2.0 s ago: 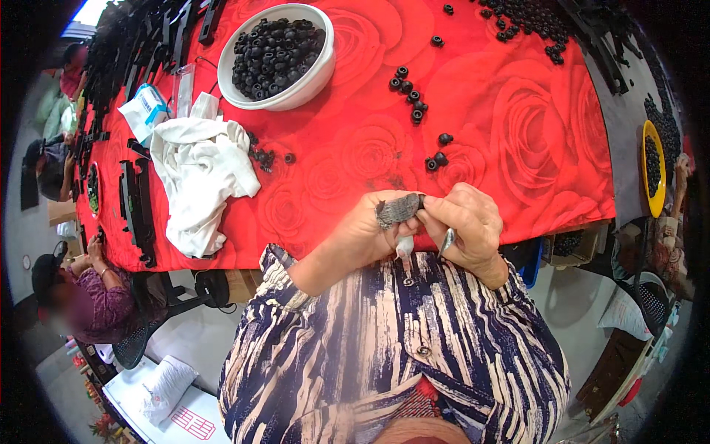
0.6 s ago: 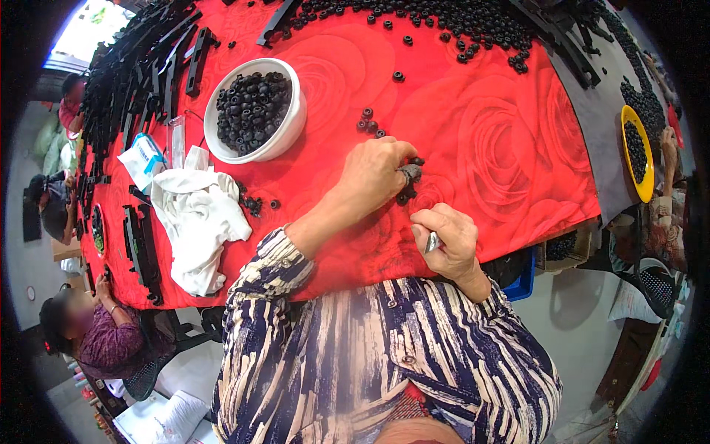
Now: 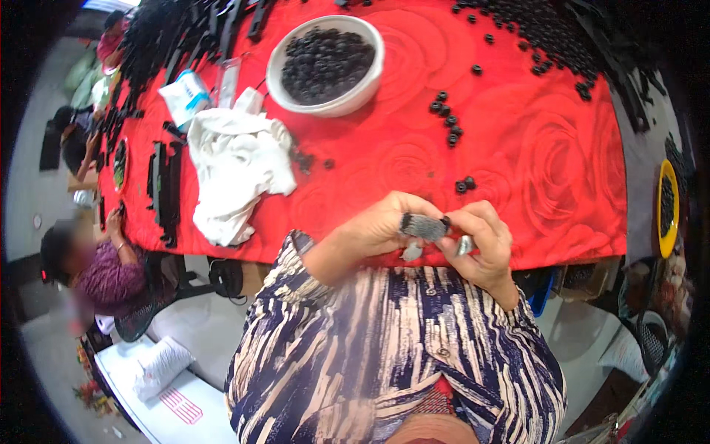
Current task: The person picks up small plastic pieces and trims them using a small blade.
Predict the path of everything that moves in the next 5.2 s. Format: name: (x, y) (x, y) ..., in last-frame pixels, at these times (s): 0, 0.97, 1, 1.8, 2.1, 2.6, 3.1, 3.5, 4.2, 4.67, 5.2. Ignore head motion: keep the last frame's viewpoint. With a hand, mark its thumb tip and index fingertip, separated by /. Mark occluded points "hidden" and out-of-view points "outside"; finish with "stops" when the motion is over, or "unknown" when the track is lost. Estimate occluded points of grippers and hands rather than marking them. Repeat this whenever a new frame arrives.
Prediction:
small metal blade: (465, 245) (468, 242) (468, 242) (476, 237) (470, 256) (479, 238) (463, 212) (458, 210) (456, 210) (456, 212) (462, 216)
small black plastic bead: (445, 223) (445, 234) (445, 235) (448, 221) (446, 218) (446, 215) (447, 210) (447, 212) (446, 211) (446, 213) (444, 198)
left hand: (432, 221)/(442, 220) (434, 224)/(442, 233) (435, 232)/(441, 241) (436, 225)/(448, 227) (435, 220)/(451, 220) (433, 220)/(447, 216) (432, 218)/(445, 208) (431, 219)/(446, 209) (429, 218)/(444, 207) (431, 220)/(446, 211) (430, 205)/(441, 196)
right hand: (439, 238)/(450, 215) (440, 244)/(441, 223) (440, 247)/(440, 227) (440, 237)/(443, 215) (441, 234)/(450, 212) (452, 233)/(462, 216) (466, 221)/(464, 205) (460, 218)/(461, 205) (457, 217)/(459, 207) (457, 219)/(458, 207) (457, 226)/(458, 211)

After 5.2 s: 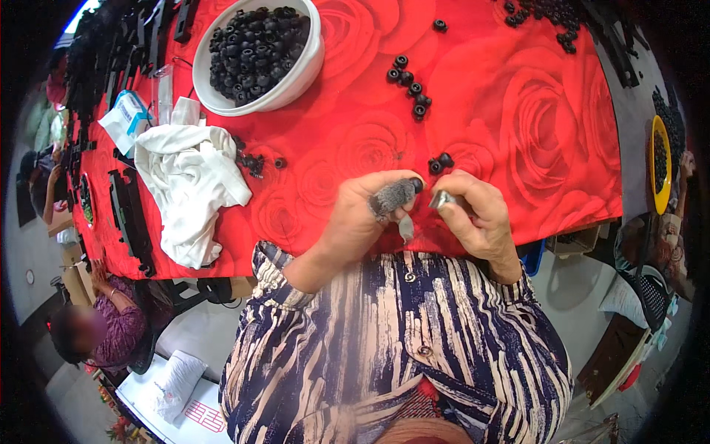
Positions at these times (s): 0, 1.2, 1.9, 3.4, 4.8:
small metal blade: (440, 200) (434, 185) (439, 224) (461, 255) (442, 202)
small black plastic bead: (416, 185) (421, 196) (419, 200) (422, 237) (424, 213)
left hand: (402, 192)/(414, 178) (406, 198)/(423, 187) (402, 196)/(419, 191) (414, 239)/(424, 233) (410, 223)/(425, 200)
right hand: (436, 212)/(435, 196) (437, 195)/(436, 178) (421, 216)/(424, 187) (422, 251)/(421, 228) (444, 211)/(440, 196)

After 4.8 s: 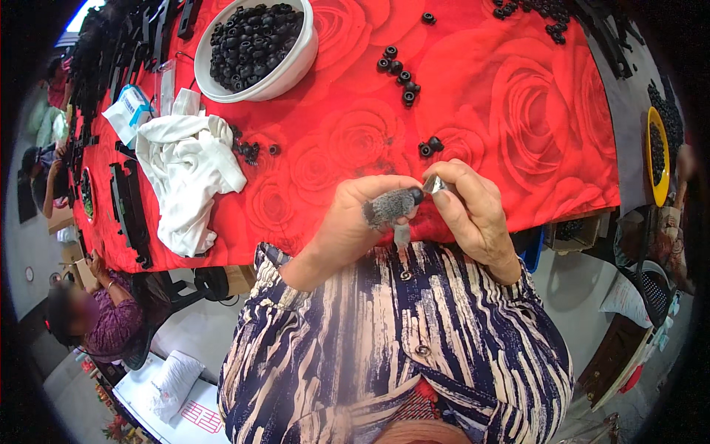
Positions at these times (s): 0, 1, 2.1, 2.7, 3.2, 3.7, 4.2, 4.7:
small metal blade: (434, 184) (435, 171) (420, 190) (444, 218) (492, 177) (486, 180) (433, 197) (442, 205)
small black plastic bead: (416, 195) (412, 181) (407, 182) (410, 184) hidden hidden hidden hidden
small black plastic bead: (436, 143) (436, 143) (436, 143) (436, 143) (436, 143) (427, 129) (418, 173) (414, 195)
left hand: (401, 205)/(417, 183) (402, 201)/(412, 176) (393, 184)/(408, 174) (394, 192)/(406, 187) (260, 59)/(257, 40) (428, 139)/(424, 119) (396, 163)/(411, 171) (397, 183)/(413, 191)
right hand: (436, 193)/(431, 178) (435, 183)/(433, 167) (423, 197)/(420, 184) (412, 194)/(418, 185) (461, 158)/(466, 158) (462, 163)/(467, 160) (409, 188)/(420, 160) (410, 206)/(415, 180)

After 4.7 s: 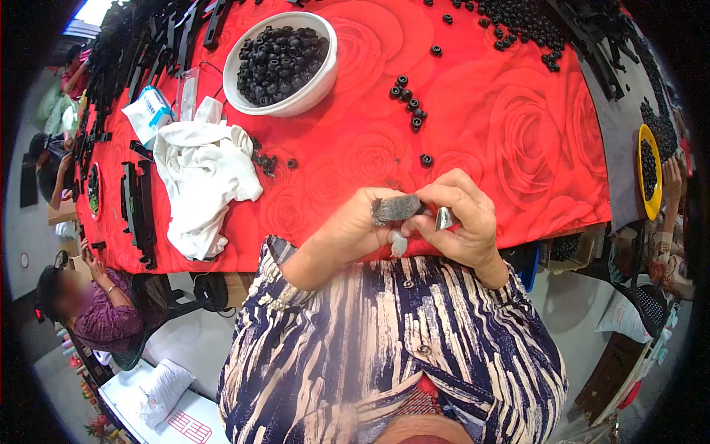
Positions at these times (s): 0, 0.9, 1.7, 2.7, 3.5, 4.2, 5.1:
small metal blade: (444, 219) (454, 254) (436, 198) hidden (432, 185) (434, 188) (435, 191)
small black plastic bead: (420, 206) (424, 215) (420, 201) (405, 190) (412, 191) (421, 193) (424, 195)
left hand: (405, 198)/(418, 206) (409, 217)/(425, 210) (409, 216)/(420, 201) (395, 202)/(406, 184) (398, 198)/(414, 187) (403, 201)/(419, 187) (410, 200)/(425, 191)
right hand: (415, 219)/(421, 195) (423, 226)/(431, 207) (437, 207)/(437, 190) unknown

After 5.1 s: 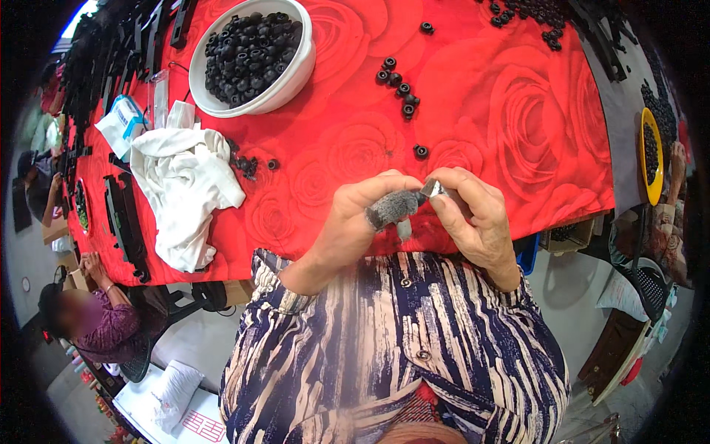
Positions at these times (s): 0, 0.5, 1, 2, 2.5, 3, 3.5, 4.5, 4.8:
small metal blade: (432, 188) (431, 190) (429, 187) (446, 197) (444, 232) (457, 243) (440, 193) (434, 192) (432, 191)
small black plastic bead: (419, 198) (418, 197) (416, 194) (408, 184) (421, 205) (428, 208) (424, 202) stops
left hand: (404, 200)/(421, 188) (404, 200)/(422, 187) (401, 199)/(419, 188) (398, 188)/(410, 173) (403, 206)/(420, 199) (412, 210)/(428, 200) (407, 208)/(424, 193) stops
right hand: (435, 199)/(434, 183) (433, 200)/(430, 183) (431, 196)/(430, 178) (428, 209)/(428, 183) (419, 223)/(421, 194) (423, 223)/(437, 208) (442, 202)/(443, 185) (438, 201)/(439, 184) (436, 201)/(437, 185)

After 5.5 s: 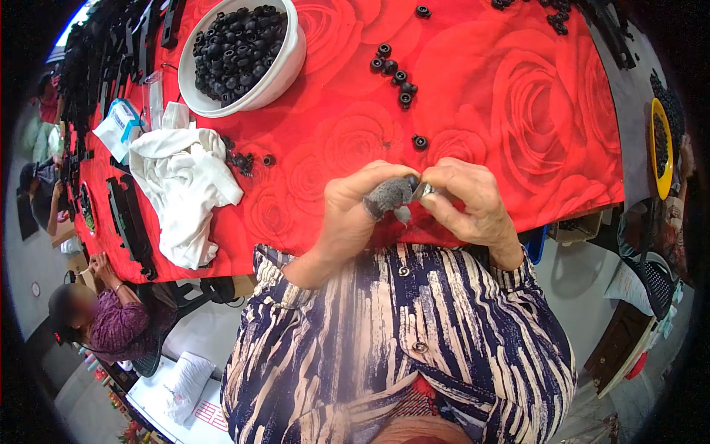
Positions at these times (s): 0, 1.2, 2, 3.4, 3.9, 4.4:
small metal blade: (424, 191) (454, 244) (438, 194) (423, 181) (427, 183) (431, 191)
small black plastic bead: (412, 183) (421, 215) (414, 204) (409, 192) (413, 195) (418, 202)
left hand: (400, 192)/(413, 174) (407, 214)/(420, 213) (400, 213)/(417, 198) (390, 196)/(409, 183) (396, 200)/(414, 188) (401, 205)/(421, 194)
right hand: (426, 198)/(425, 182) (417, 234)/(416, 207) (440, 204)/(437, 185) (430, 191)/(427, 172) (433, 195)/(429, 176) (435, 202)/(431, 185)

